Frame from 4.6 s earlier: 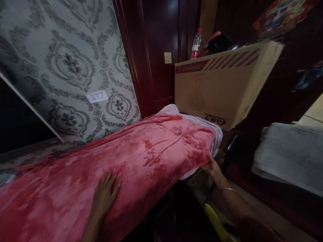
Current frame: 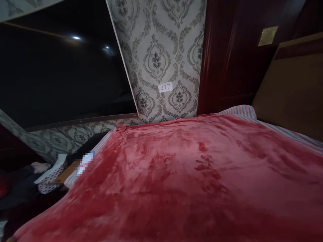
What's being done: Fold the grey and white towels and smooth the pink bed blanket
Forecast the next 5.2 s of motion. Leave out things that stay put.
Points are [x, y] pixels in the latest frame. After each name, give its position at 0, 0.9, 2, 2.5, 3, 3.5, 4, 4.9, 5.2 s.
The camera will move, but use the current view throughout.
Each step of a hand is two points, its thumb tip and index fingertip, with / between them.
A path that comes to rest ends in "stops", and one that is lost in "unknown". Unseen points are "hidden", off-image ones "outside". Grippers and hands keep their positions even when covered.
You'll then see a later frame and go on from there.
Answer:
pink fleece blanket: hidden [180, 153] [180, 153] [176, 146] [176, 151] [174, 148] [175, 146] [177, 141] [177, 141]

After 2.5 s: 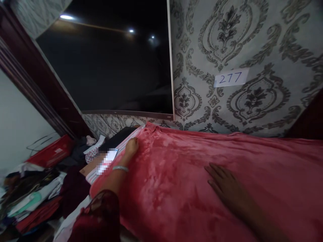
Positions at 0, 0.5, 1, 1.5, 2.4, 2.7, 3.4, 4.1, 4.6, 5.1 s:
pink fleece blanket: [225, 175] [221, 180] [222, 180] [227, 181] [242, 182] [242, 182] [255, 180] [254, 178] [258, 181] [253, 180]
left hand: [137, 142]/[140, 140] [146, 132]/[143, 131] [141, 126]/[140, 127] unknown
right hand: [209, 180]/[205, 169] [210, 181]/[205, 169] [211, 181]/[205, 169] [208, 179]/[204, 167] [206, 173]/[203, 162] [223, 161]/[217, 153] outside outside outside outside

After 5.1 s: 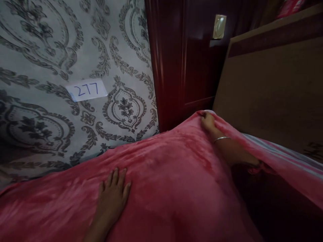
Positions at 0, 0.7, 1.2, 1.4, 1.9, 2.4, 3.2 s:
pink fleece blanket: [151, 198] [148, 200] [149, 201] [147, 200] [147, 199] [147, 196] [144, 193]
left hand: [127, 184]/[124, 170] [127, 185]/[126, 171] [108, 160]/[112, 161] [102, 161]/[102, 158] [97, 160]/[98, 156] [123, 167]/[123, 155] [121, 167]/[122, 154]
right hand: [202, 119]/[199, 113] [172, 136]/[168, 134] [173, 133]/[170, 132] [174, 135]/[171, 130] [174, 132]/[171, 128] [168, 142]/[165, 137] [206, 127]/[211, 126]

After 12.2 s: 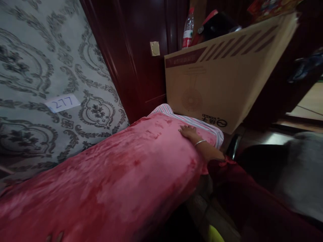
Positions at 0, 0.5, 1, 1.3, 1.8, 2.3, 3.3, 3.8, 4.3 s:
right hand: [178, 130]/[178, 127] [188, 150]/[186, 143] [203, 142]/[200, 138] [161, 173]/[157, 163] [154, 186]/[150, 174] outside/[75, 225] [161, 172]/[163, 162] [106, 213]/[103, 197] [171, 151]/[172, 144]

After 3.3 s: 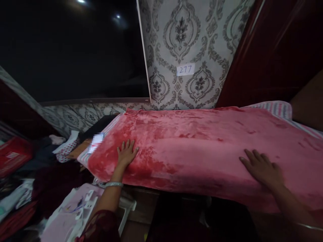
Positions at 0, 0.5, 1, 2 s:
right hand: [241, 156]/[244, 150] [188, 146]/[186, 137] [269, 147]/[272, 143] [199, 144]/[195, 136]

